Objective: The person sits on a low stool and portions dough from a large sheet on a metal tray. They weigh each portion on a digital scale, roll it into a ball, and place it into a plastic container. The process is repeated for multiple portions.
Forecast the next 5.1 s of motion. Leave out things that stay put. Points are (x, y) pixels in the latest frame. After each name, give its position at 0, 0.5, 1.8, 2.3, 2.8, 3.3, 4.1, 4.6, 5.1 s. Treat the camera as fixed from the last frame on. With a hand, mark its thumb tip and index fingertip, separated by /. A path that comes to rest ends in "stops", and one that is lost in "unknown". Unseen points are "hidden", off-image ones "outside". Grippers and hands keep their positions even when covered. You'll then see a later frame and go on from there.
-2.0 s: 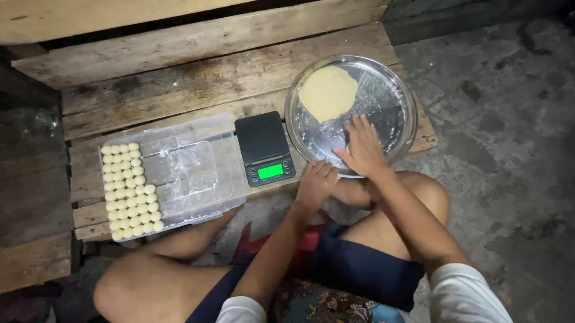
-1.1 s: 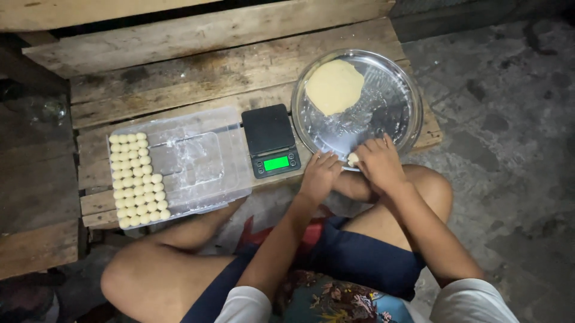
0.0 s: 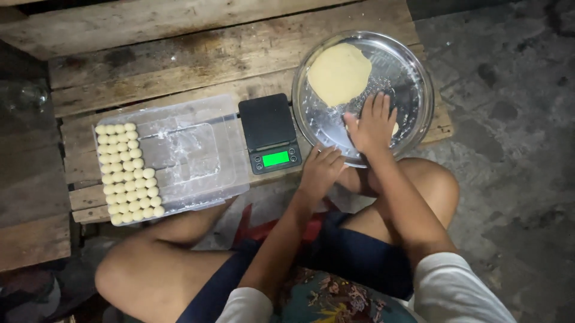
palm-sized dough piece: (393, 129) (382, 142) (370, 118) (378, 125) (386, 132) hidden hidden (366, 131) (364, 116)
left hand: (348, 164)/(343, 157) (348, 165)/(343, 158) (360, 166)/(353, 164) (359, 167)/(354, 164) (358, 169)/(357, 164) (362, 165)/(356, 160) stops
right hand: (345, 114)/(370, 98) (391, 137)/(384, 130) (364, 70)/(390, 65) (352, 133)/(366, 113) (378, 118)/(382, 135) (357, 115)/(380, 101) (350, 139)/(367, 122) (375, 124)/(369, 124) (360, 83)/(386, 78)

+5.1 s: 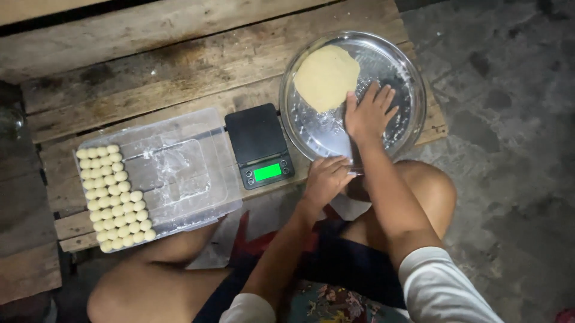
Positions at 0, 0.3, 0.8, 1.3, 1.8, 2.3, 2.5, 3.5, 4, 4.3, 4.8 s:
palm-sized dough piece: (356, 125) (355, 115) (357, 132) (359, 150) (346, 138) (353, 125) (349, 135) (354, 125) (356, 119) (359, 123) (363, 129)
right hand: (350, 92)/(376, 84) (362, 75)/(385, 65) (340, 140)/(345, 120) (366, 145)/(367, 142) (346, 109)/(375, 94) (368, 79)/(389, 66) (354, 99)/(368, 88) (351, 132)/(372, 108) (354, 77)/(385, 63) (344, 93)/(371, 75) (362, 129)/(365, 119)

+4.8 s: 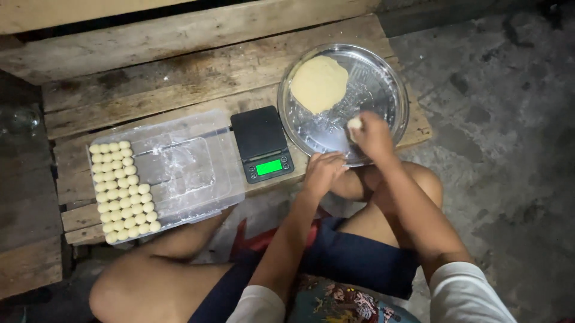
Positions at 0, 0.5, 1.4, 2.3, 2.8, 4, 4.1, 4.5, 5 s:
palm-sized dough piece: (355, 127) (350, 125) (340, 122) (339, 115) (348, 120) (343, 141) (341, 139) (333, 131) (337, 141)
left hand: (350, 166)/(346, 163) (348, 166)/(345, 162) (349, 164)/(343, 162) (345, 165)/(340, 164) (347, 166)/(342, 162) (337, 134)/(333, 127) (338, 132)/(334, 129) (324, 116)/(326, 117) (343, 118)/(336, 130)
right hand: (354, 127)/(357, 118) (334, 119)/(350, 102) (331, 116)/(345, 102) (324, 109)/(348, 87) (347, 123)/(360, 110) (336, 147)/(346, 137) (337, 145)/(346, 135) (337, 138)/(339, 128) (346, 128)/(339, 126)

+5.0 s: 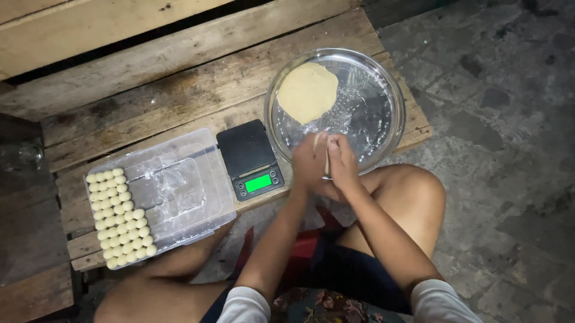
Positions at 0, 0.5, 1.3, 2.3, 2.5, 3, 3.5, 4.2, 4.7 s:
palm-sized dough piece: (326, 156) (329, 148) (324, 139) (320, 139) (323, 140) (314, 138) stops
small dough bit: hidden hidden hidden hidden hidden hidden hidden (357, 144) (328, 149)
left hand: (329, 133)/(324, 144) (322, 126)/(321, 140) (320, 139)/(310, 134) (327, 158)/(321, 130) (322, 157)/(321, 129) (337, 163)/(325, 133) (336, 164)/(327, 134) (336, 163)/(327, 133) (325, 160)/(321, 144)
right hand: (333, 142)/(328, 139) (350, 125)/(329, 135) (346, 121)/(335, 126) (318, 104)/(319, 97) (331, 145)/(338, 134) (329, 140)/(329, 136) (330, 145)/(331, 142) (357, 146)/(356, 137) (333, 151)/(342, 130)

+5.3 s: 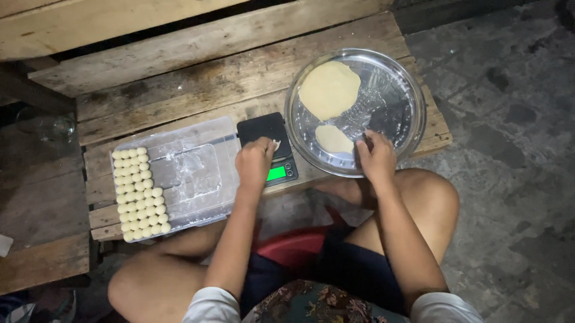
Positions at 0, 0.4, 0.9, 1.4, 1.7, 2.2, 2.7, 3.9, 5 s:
small dough bit: hidden hidden hidden hidden hidden hidden (404, 140) (306, 147) (311, 158)
left hand: (273, 145)/(269, 148) (267, 144)/(266, 138) (268, 146)/(264, 147) (311, 152)/(313, 140) (343, 156)/(344, 133) (343, 163)/(344, 134) (346, 162)/(341, 130) (305, 152)/(302, 151) (307, 158)/(308, 158)
right hand: (359, 141)/(366, 133) (343, 146)/(350, 143) (344, 145)/(350, 138) (343, 142)/(347, 140) (344, 147)/(347, 147) (354, 149)/(354, 148) (410, 135)/(406, 135) (346, 146)/(340, 139) (313, 171)/(316, 157)

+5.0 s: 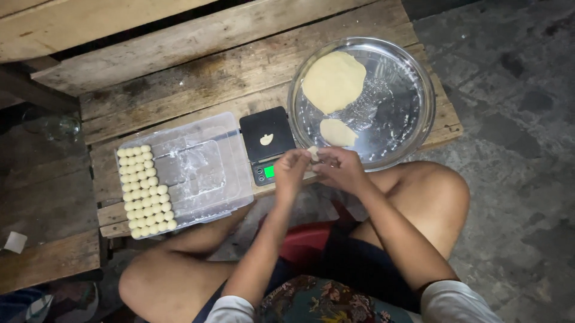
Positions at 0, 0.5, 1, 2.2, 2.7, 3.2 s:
small dough bit: (314, 153) (312, 162) (270, 137) stops
left hand: (309, 154)/(310, 154) (314, 165)/(313, 160) (268, 141)/(266, 138) (278, 158)/(279, 159) (323, 225)/(315, 231) (294, 199)/(293, 203)
right hand: (315, 167)/(318, 153) (316, 169)/(313, 161) (319, 156)/(320, 149) (344, 140)/(350, 132) (348, 137)/(355, 133) (355, 139)/(357, 137)

